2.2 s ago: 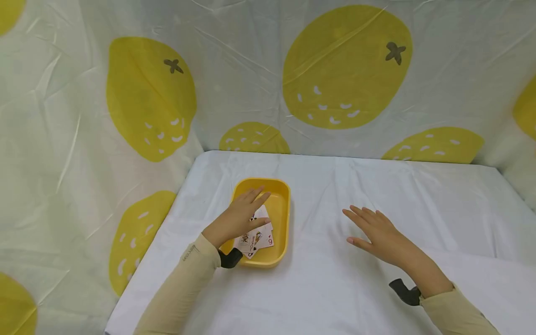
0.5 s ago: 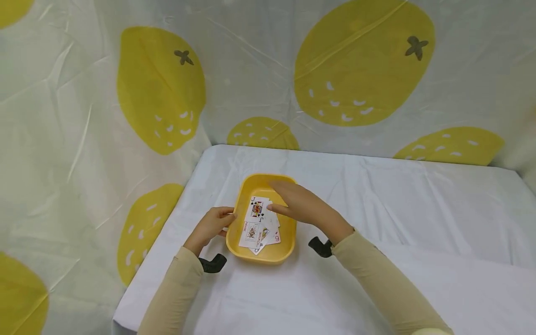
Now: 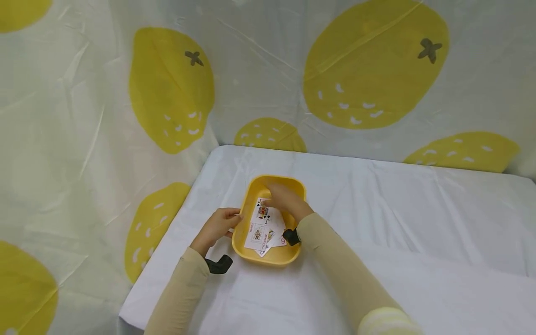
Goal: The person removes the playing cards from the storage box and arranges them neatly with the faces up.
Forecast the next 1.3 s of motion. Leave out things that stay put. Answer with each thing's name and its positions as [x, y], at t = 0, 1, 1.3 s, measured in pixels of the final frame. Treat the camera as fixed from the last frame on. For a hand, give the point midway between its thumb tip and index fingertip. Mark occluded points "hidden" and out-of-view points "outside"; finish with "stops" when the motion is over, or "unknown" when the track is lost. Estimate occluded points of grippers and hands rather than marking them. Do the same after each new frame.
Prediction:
jack of spades card: [264, 211] [267, 194] [300, 192]
right hand: [269, 197] [280, 183] [312, 180]

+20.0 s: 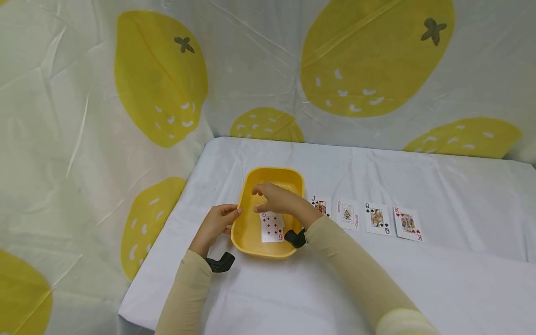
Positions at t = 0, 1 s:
right hand: [259, 203] [269, 213]

